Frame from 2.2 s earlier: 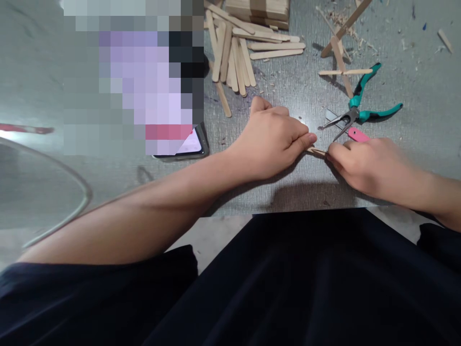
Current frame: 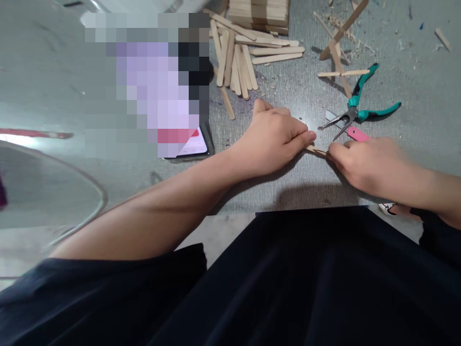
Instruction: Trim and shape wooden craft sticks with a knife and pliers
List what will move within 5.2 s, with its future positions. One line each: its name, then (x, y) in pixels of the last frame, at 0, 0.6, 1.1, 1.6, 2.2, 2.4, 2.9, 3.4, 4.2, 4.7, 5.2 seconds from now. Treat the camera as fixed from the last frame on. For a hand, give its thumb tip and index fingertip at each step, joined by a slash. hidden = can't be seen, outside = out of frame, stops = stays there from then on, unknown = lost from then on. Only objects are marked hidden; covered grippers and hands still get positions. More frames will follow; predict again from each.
wooden craft stick: (317, 151) (319, 151) (329, 159) (328, 126) (325, 143) (324, 143) (317, 153) (316, 156) (313, 151) (317, 150) (321, 150)
black and blue utility knife: hidden hidden (363, 152) (364, 148) (355, 153) (352, 153) (348, 158) (347, 158) (400, 107) (375, 145) (356, 160)
teal-handled needle-nose pliers: (356, 110) (356, 110) (356, 110) (356, 110) (356, 110) (356, 110) (356, 110) (356, 110) (357, 111) (337, 129) (327, 131)
left hand: (310, 134)/(290, 151) (313, 134)/(292, 151) (334, 143)/(300, 158) (340, 180)/(332, 93) unknown
right hand: (336, 160)/(338, 161) (337, 160)/(342, 163) (339, 165)/(350, 171) (335, 152)/(347, 160) (325, 159)/(342, 167) (325, 158)/(341, 167) (342, 159)/(357, 170) (340, 162)/(356, 171) (379, 123)/(399, 119) (360, 143)/(364, 142) (353, 159)/(360, 160)

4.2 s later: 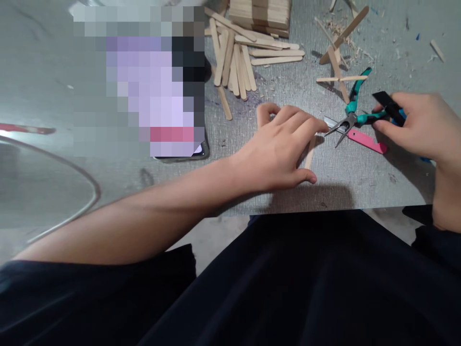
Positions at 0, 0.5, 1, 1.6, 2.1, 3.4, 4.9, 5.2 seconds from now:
black and blue utility knife: (396, 113) (372, 150) (353, 164) (340, 163) (340, 160) (338, 158) stops
teal-handled needle-nose pliers: (355, 115) (334, 133) (324, 134) stops
left hand: (322, 181)/(325, 136) (329, 187)/(329, 144) (331, 179)/(332, 129) (322, 169)/(330, 116) (323, 169)/(330, 118) (321, 168)/(334, 117) (317, 168)/(327, 130) (317, 168)/(327, 130)
right hand: (376, 128)/(395, 125) (357, 147)/(361, 147) (350, 163)/(357, 164) (350, 157)/(356, 167) (354, 155)/(353, 166) (354, 152)/(356, 164) (356, 155)/(346, 160) (357, 158)/(346, 161)

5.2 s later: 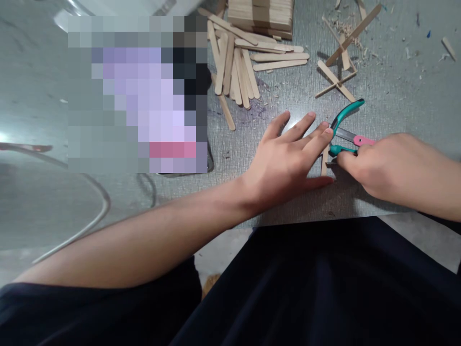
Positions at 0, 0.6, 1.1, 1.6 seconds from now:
wooden craft stick: (325, 160) (322, 159) (341, 176) (339, 168)
black and blue utility knife: (342, 163) (391, 128) (393, 160) (385, 148)
left hand: (324, 175)/(335, 137) (333, 178)/(335, 136) (335, 187)/(344, 170) (338, 179)/(327, 189)
right hand: (365, 164)/(353, 167) (372, 133)/(377, 150) (360, 169)/(354, 172) (360, 156)/(362, 155)

